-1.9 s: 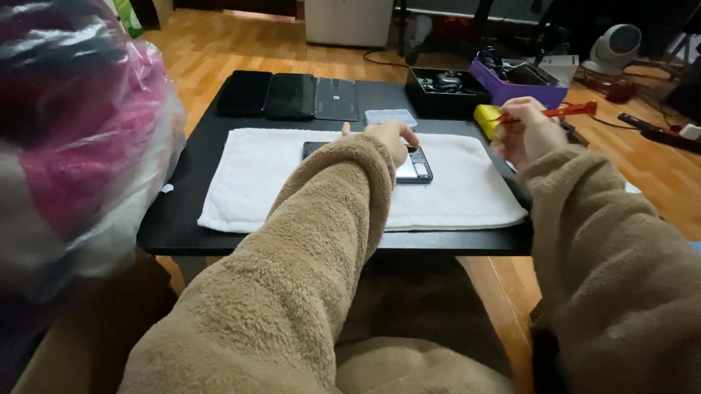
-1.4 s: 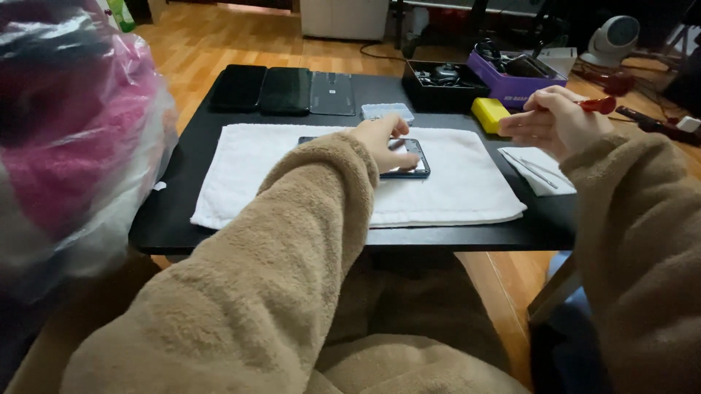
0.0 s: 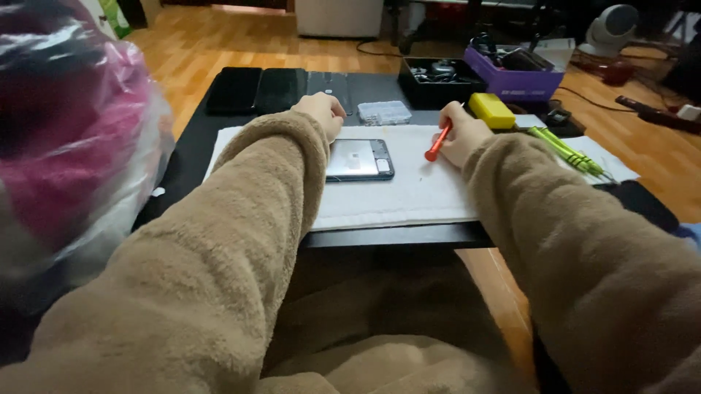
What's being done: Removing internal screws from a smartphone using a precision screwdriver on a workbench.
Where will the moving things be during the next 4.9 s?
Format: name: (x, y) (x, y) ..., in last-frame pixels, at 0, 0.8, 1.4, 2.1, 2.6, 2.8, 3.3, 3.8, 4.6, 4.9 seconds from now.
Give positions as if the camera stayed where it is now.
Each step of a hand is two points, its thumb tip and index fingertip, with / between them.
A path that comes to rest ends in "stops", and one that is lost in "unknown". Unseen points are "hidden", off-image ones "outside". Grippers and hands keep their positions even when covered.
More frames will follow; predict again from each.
red precision screwdriver: (441, 138) (437, 140) (435, 141) (432, 143) (462, 124) (535, 73) (434, 97) (448, 94) (429, 93) (424, 92)
opened smartphone with exposed internals: (340, 160) (340, 160) (340, 160) (340, 160) (340, 160) (340, 160) (341, 162) (368, 159) stops
left hand: (340, 122)/(343, 119) (352, 120)/(352, 118) (380, 121)/(376, 117) (369, 118)/(373, 119) (356, 125)/(373, 115) (367, 129)/(363, 117) (364, 187)/(344, 164) (379, 129)/(382, 139) (382, 137)/(381, 143) (381, 135)/(380, 141)
right hand: (432, 141)/(440, 129) (432, 142)/(437, 134) (430, 142)/(436, 136) (432, 143)/(434, 136) (450, 114)/(450, 103) (497, 71)/(477, 80) (404, 100)/(405, 112) (422, 92)/(416, 107) (405, 106)/(404, 117) (399, 113)/(403, 115)

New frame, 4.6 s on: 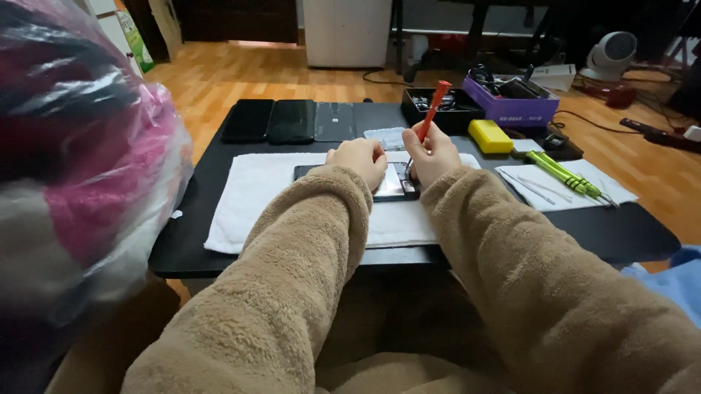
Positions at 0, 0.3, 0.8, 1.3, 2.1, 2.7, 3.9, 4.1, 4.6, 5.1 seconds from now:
red precision screwdriver: (428, 118) (424, 117) (408, 116) (422, 119) (428, 118) (417, 114) (419, 118) (419, 116) (420, 115) (427, 120)
left hand: (386, 158)/(385, 164) (385, 157)/(384, 162) (384, 157)/(384, 162) (384, 158)/(385, 162) (402, 166)/(391, 163) (412, 168)/(416, 165) stops
right hand: (406, 130)/(406, 139) (401, 136)/(405, 138) (401, 139)/(402, 125) (411, 147)/(403, 146) (409, 133)/(411, 128) (410, 136)/(411, 119) (400, 135)/(405, 140) (403, 133)/(406, 130) (411, 134)/(410, 131) (414, 141)/(410, 147)

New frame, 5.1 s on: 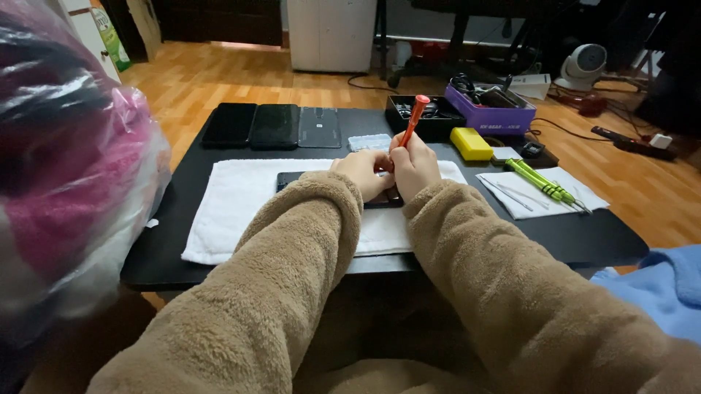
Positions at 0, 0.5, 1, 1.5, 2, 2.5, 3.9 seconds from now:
left hand: (397, 179)/(395, 174) (385, 173)/(390, 170) (382, 169)/(392, 170) (376, 173)/(390, 169) (369, 177)/(389, 171) (369, 180)/(391, 181) (375, 182)/(391, 180)
right hand: (397, 149)/(393, 154) (375, 137)/(380, 156) (394, 156)/(394, 155) (386, 122)/(393, 149) (393, 161)/(399, 161) (401, 159)/(385, 161) (384, 136)/(391, 159)

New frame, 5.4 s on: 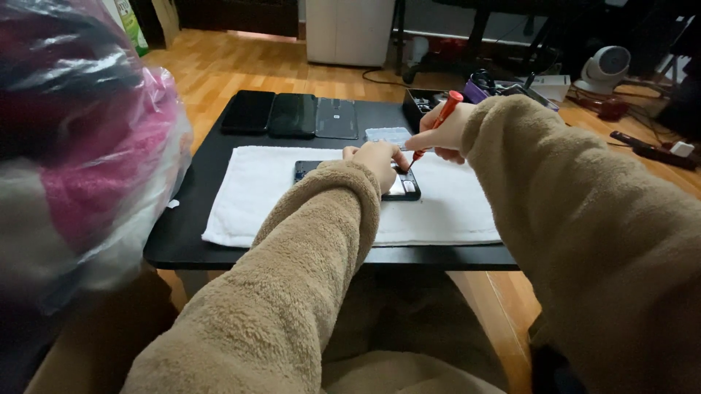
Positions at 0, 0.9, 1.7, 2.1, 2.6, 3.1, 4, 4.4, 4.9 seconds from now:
right hand: (411, 145)/(422, 151) (401, 121)/(410, 155) (421, 160)/(410, 167) (401, 132)/(407, 155) (415, 163)/(412, 150) (425, 157)/(414, 158) (431, 158)/(416, 157) (417, 157)/(415, 163) (418, 149)/(433, 154)

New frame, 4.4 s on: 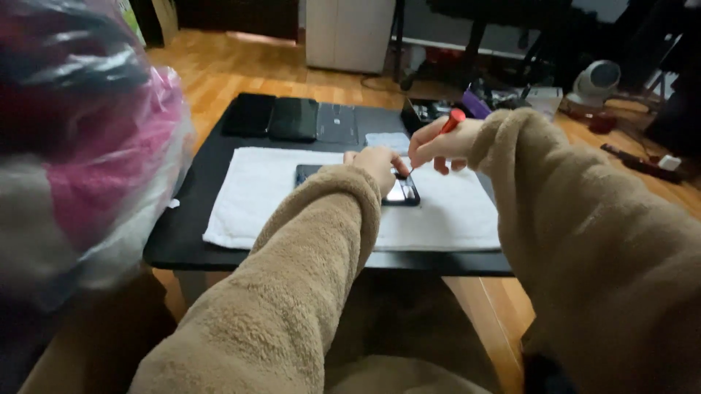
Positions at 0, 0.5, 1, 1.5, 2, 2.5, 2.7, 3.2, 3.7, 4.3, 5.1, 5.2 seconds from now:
red precision screwdriver: (437, 138) (439, 135) (438, 140) (439, 137) (439, 139) (434, 126) (457, 135) (460, 164) (458, 160) (456, 163) (449, 145) (448, 144)
left hand: (387, 176)/(406, 179) (386, 175)/(406, 180) (385, 177)/(405, 179) (387, 177)/(406, 180) (386, 176)/(406, 179) (390, 176)/(406, 180) (404, 174)/(408, 178) (403, 169)/(400, 181) (381, 153)/(377, 157) (374, 148)/(369, 141) (393, 164)/(392, 166) (392, 163)/(392, 167)
right hand: (415, 164)/(413, 169) (416, 156)/(430, 161) (428, 168)/(414, 165) (406, 140)/(419, 161) (417, 162)/(418, 161) (422, 152)/(413, 150) (431, 151)/(424, 146) (430, 164)/(427, 156) (432, 160)/(428, 151) (431, 164)/(425, 155) (428, 143)/(420, 160) (427, 143)/(421, 158)

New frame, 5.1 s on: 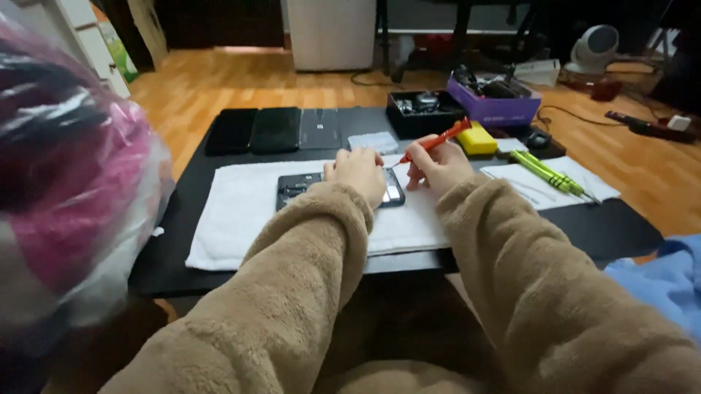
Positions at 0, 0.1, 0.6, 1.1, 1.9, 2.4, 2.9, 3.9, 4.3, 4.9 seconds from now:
red precision screwdriver: (432, 143) (431, 143) (416, 128) (404, 123) (404, 121) (408, 126) (419, 131) (412, 129) stops
right hand: (410, 144)/(405, 162) (409, 144)/(405, 160) (393, 141)/(402, 155) (385, 142)/(396, 148) (390, 149)/(385, 149) (383, 145)/(385, 145) (402, 167)/(396, 163) (386, 161)/(398, 152) (402, 163)/(389, 161) (398, 148)/(407, 151)

